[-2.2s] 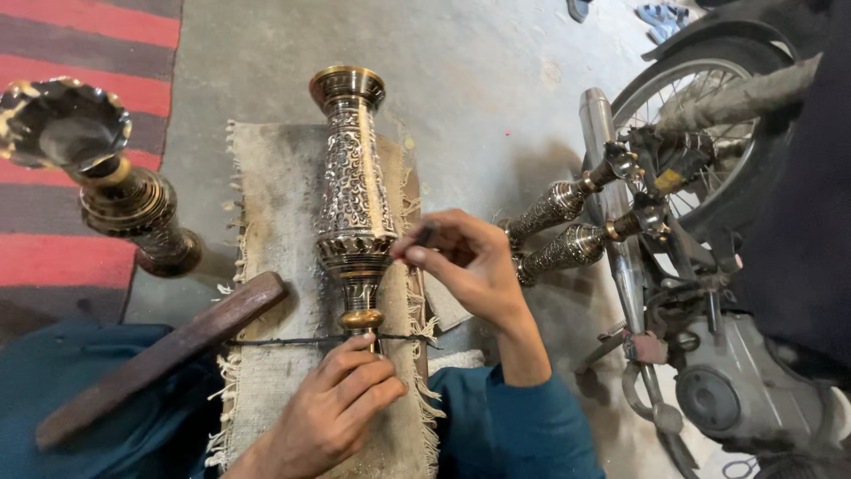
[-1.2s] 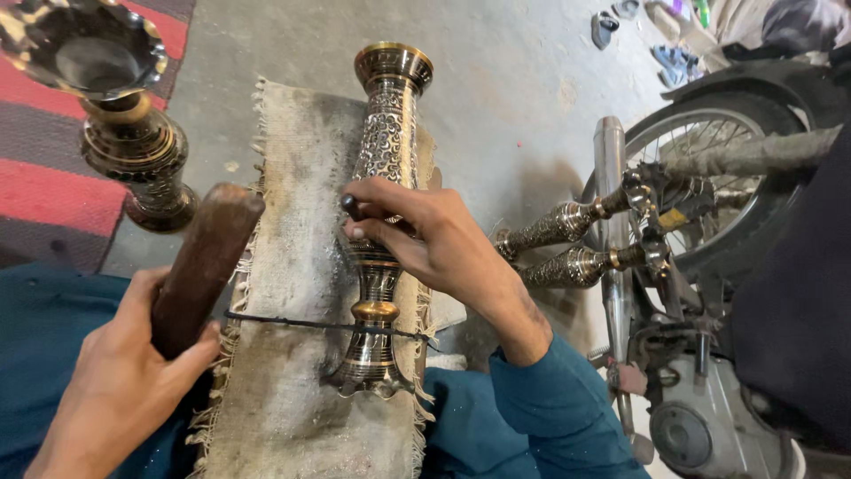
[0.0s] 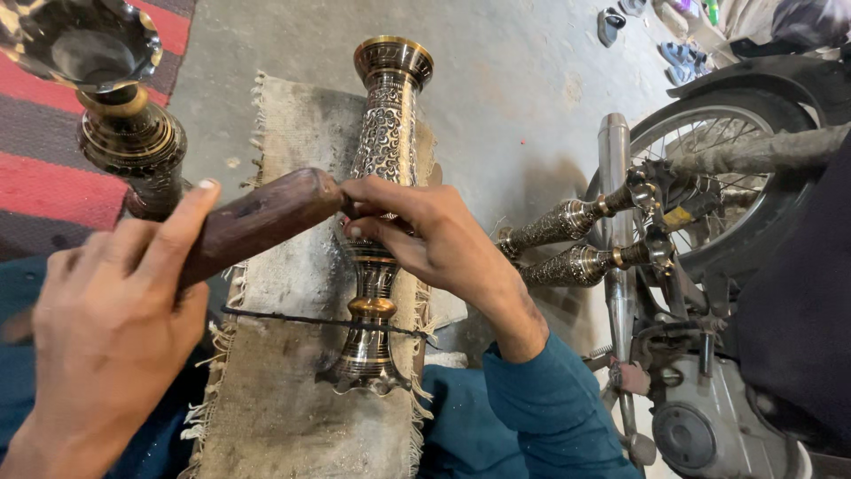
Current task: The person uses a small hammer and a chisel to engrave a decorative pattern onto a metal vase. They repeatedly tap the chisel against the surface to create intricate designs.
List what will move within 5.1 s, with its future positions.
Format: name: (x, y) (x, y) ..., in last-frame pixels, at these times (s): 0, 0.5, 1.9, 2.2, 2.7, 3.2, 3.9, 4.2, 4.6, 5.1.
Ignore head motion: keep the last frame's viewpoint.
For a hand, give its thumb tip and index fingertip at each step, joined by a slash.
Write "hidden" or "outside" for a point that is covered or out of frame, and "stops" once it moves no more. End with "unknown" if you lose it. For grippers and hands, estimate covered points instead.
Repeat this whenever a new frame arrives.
dark wooden mallet stick: (193, 250) (201, 242) (225, 234) (226, 235) (226, 230) (239, 225) (236, 219) (268, 220) (249, 216) (282, 212)
small metal chisel: (350, 210) (358, 210) (379, 212) (383, 210) (387, 211) (394, 211) (406, 217) (411, 217) (419, 218) (421, 222)
left hand: (201, 281)/(195, 183) (204, 277)/(201, 179) (216, 257)/(229, 178) (237, 259)/(230, 158) (230, 253)/(244, 160) (227, 250)/(245, 161) (227, 251)/(268, 171) (229, 244)/(268, 163) (212, 232)/(287, 165) (231, 231)/(307, 161)
right hand: (360, 227)/(340, 189) (363, 228)/(348, 192) (380, 228)/(366, 197) (384, 227)/(374, 194) (390, 227)/(378, 192) (396, 229)/(387, 190) (406, 234)/(397, 201) (408, 235)/(399, 206) (417, 233)/(409, 206) (418, 235)/(411, 209)

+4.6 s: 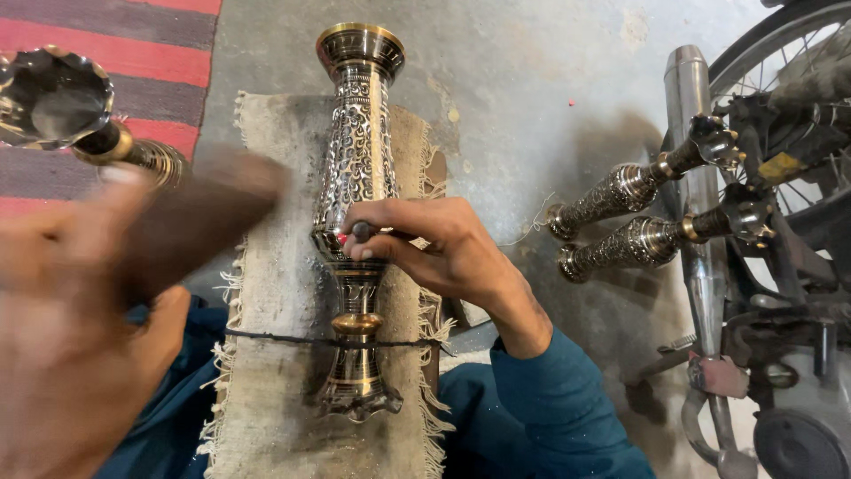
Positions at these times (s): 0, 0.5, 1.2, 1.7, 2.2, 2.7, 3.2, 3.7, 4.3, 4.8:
dark wooden mallet stick: (146, 259) (174, 252) (187, 239) (217, 248) (164, 315) (129, 356) (129, 356) (129, 356) (156, 311) (148, 321)
small metal chisel: (362, 233) (366, 236) (377, 241) (447, 252) (503, 262) (478, 322) (485, 305) (302, 234) (243, 231) (246, 235)
left hand: (138, 274)/(175, 201) (149, 273)/(187, 196) (164, 250)/(196, 198) (156, 246)/(224, 186) (182, 341)/(178, 268) (386, 429)/(391, 390) (364, 444)/(360, 436) (186, 347)/(160, 284) (176, 354)/(134, 292) (174, 353)/(121, 289)
right hand: (362, 249)/(346, 221) (366, 251)/(351, 223) (372, 256)/(361, 231) (382, 252)/(376, 224) (503, 270)/(505, 253) (486, 314)/(487, 305) (490, 300)/(495, 290) (303, 259)/(299, 222) (253, 252)/(233, 214) (261, 252)/(235, 221)

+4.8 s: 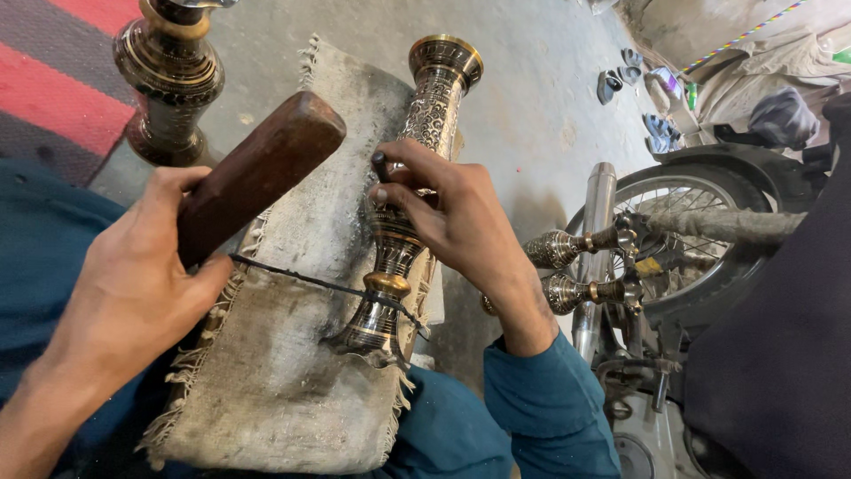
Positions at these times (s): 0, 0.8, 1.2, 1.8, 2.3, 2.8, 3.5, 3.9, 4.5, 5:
dark wooden mallet stick: (213, 217) (228, 198) (222, 196) (234, 191) (238, 185) (251, 177) (257, 184) (282, 177) (287, 188) (296, 180)
small metal chisel: (382, 168) (384, 174) (386, 172) (394, 172) (400, 174) (409, 176) (419, 183) (429, 186) (435, 189) (445, 189)
left hand: (224, 258)/(196, 174) (222, 238)/(226, 132) (240, 232)/(231, 131) (236, 227)/(238, 126) (244, 221)/(241, 110) (250, 229)/(264, 126) (252, 230)/(291, 129) (288, 215)/(288, 89) (259, 221)/(320, 122) (263, 218)/(330, 123)
right hand: (388, 187)/(379, 151) (390, 192)/(380, 156) (394, 192)/(385, 154) (398, 191)/(391, 151) (404, 192)/(397, 154) (411, 194)/(404, 150) (418, 200)/(415, 161) (426, 201)/(430, 160) (432, 207)/(433, 167) (440, 206)/(442, 162)

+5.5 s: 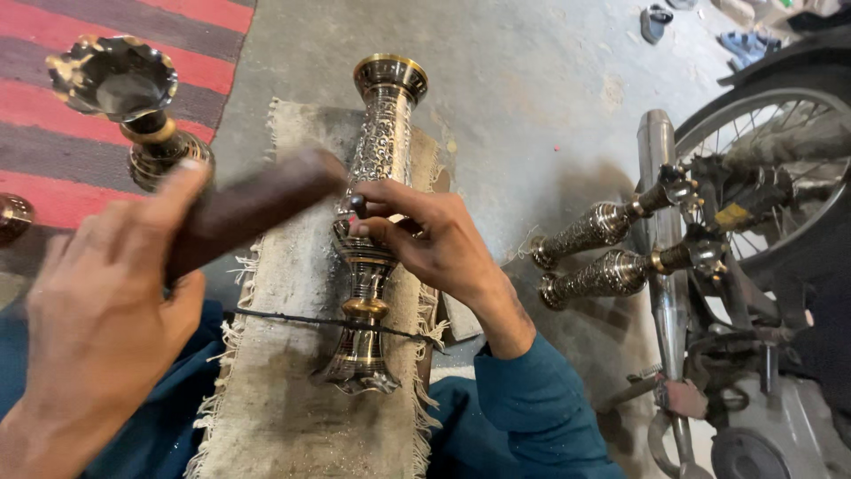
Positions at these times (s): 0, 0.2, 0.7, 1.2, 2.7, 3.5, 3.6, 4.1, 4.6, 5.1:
dark wooden mallet stick: (193, 242) (202, 235) (208, 232) (208, 226) (259, 219) (271, 219) (246, 220) (167, 345) (175, 438) (167, 462)
small metal chisel: (360, 208) (362, 211) (370, 215) (378, 213) hidden hidden (406, 222) (511, 225) (447, 243) (421, 250)
left hand: (196, 279)/(203, 178) (193, 269)/(208, 174) (192, 260)/(221, 172) (214, 252)/(220, 153) (237, 233)/(268, 159) (241, 227)/(287, 164) (238, 225)/(288, 167) (175, 366)/(171, 294) (175, 476)/(172, 408) outside/(130, 434)
right hand: (361, 228)/(352, 188) (365, 228)/(356, 190) (372, 228)/(366, 191) (378, 228)/(373, 193) (394, 230)/(390, 198) (402, 232)/(403, 206) (402, 235)/(402, 210) (517, 222)/(520, 211) (447, 243)/(452, 231) (422, 255)/(428, 236)

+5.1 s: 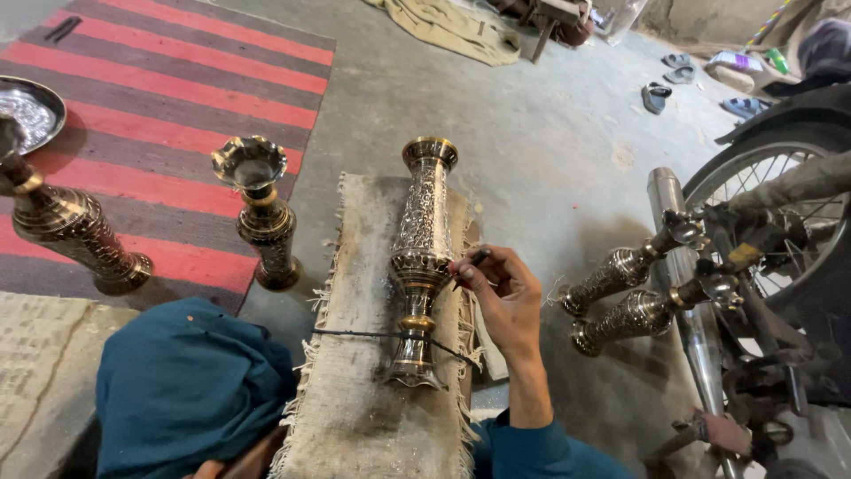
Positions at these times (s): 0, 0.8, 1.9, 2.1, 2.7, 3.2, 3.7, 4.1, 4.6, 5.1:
dark wooden mallet stick: (253, 460) (252, 365) (296, 297) (293, 277) (292, 270) (290, 263) (294, 255) (307, 256) (306, 253) (326, 246)
small metal chisel: (467, 267) (424, 260) (385, 254) (385, 253) (389, 255) (389, 252) (395, 249) (403, 252) (413, 248) (424, 247)
left hand: outside/(225, 435) (264, 394)/(251, 343) (310, 334)/(296, 272) (309, 318)/(296, 251) (303, 304)/(300, 237) (297, 299)/(302, 233) (304, 293)/(306, 224) (302, 290)/(313, 223) (305, 288)/(316, 217) (315, 281)/(338, 210)
right hand: (467, 271)/(471, 256) (421, 274)/(419, 253) (392, 266)/(382, 243) (391, 265)/(380, 244) (393, 265)/(381, 247) (396, 266)/(387, 243) (403, 264)/(394, 239) (408, 263)/(401, 240) (417, 262)/(413, 237) (425, 262)/(419, 240)

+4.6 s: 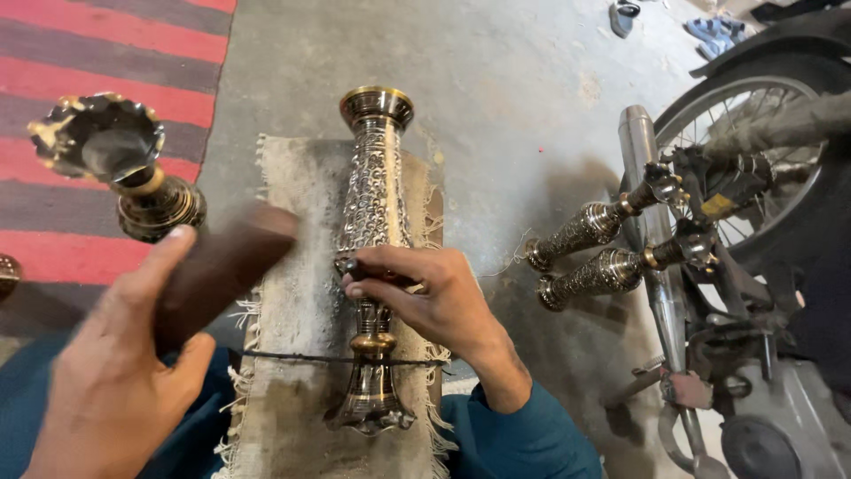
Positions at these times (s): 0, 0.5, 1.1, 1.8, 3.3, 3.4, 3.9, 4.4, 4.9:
dark wooden mallet stick: (186, 303) (215, 294) (235, 284) (236, 275) (284, 256) (248, 258) (196, 363) (154, 387) (127, 389)
small metal chisel: (354, 269) (369, 266) (384, 264) (396, 268) (421, 273) (429, 271) (482, 269) (414, 281) (316, 275)
engraved black and brass vase: (375, 253) (375, 253) (375, 253) (375, 253) (375, 253) (375, 253) (375, 253) (370, 250) (351, 257)
left hand: (203, 338)/(200, 238) (215, 330)/(229, 231) (216, 322)/(250, 223) (240, 297)/(276, 210) (242, 277)/(305, 201) (212, 287)/(266, 214) (267, 383)/(277, 312) (404, 447)/(417, 428) (261, 376)/(241, 334)
right hand: (361, 288)/(352, 254) (372, 287)/(361, 257) (385, 286)/(375, 254) (395, 286)/(391, 257) (410, 289)/(414, 265) (421, 280)/(425, 262) (483, 272)/(491, 246) (411, 287)/(409, 261) (321, 295)/(316, 260)

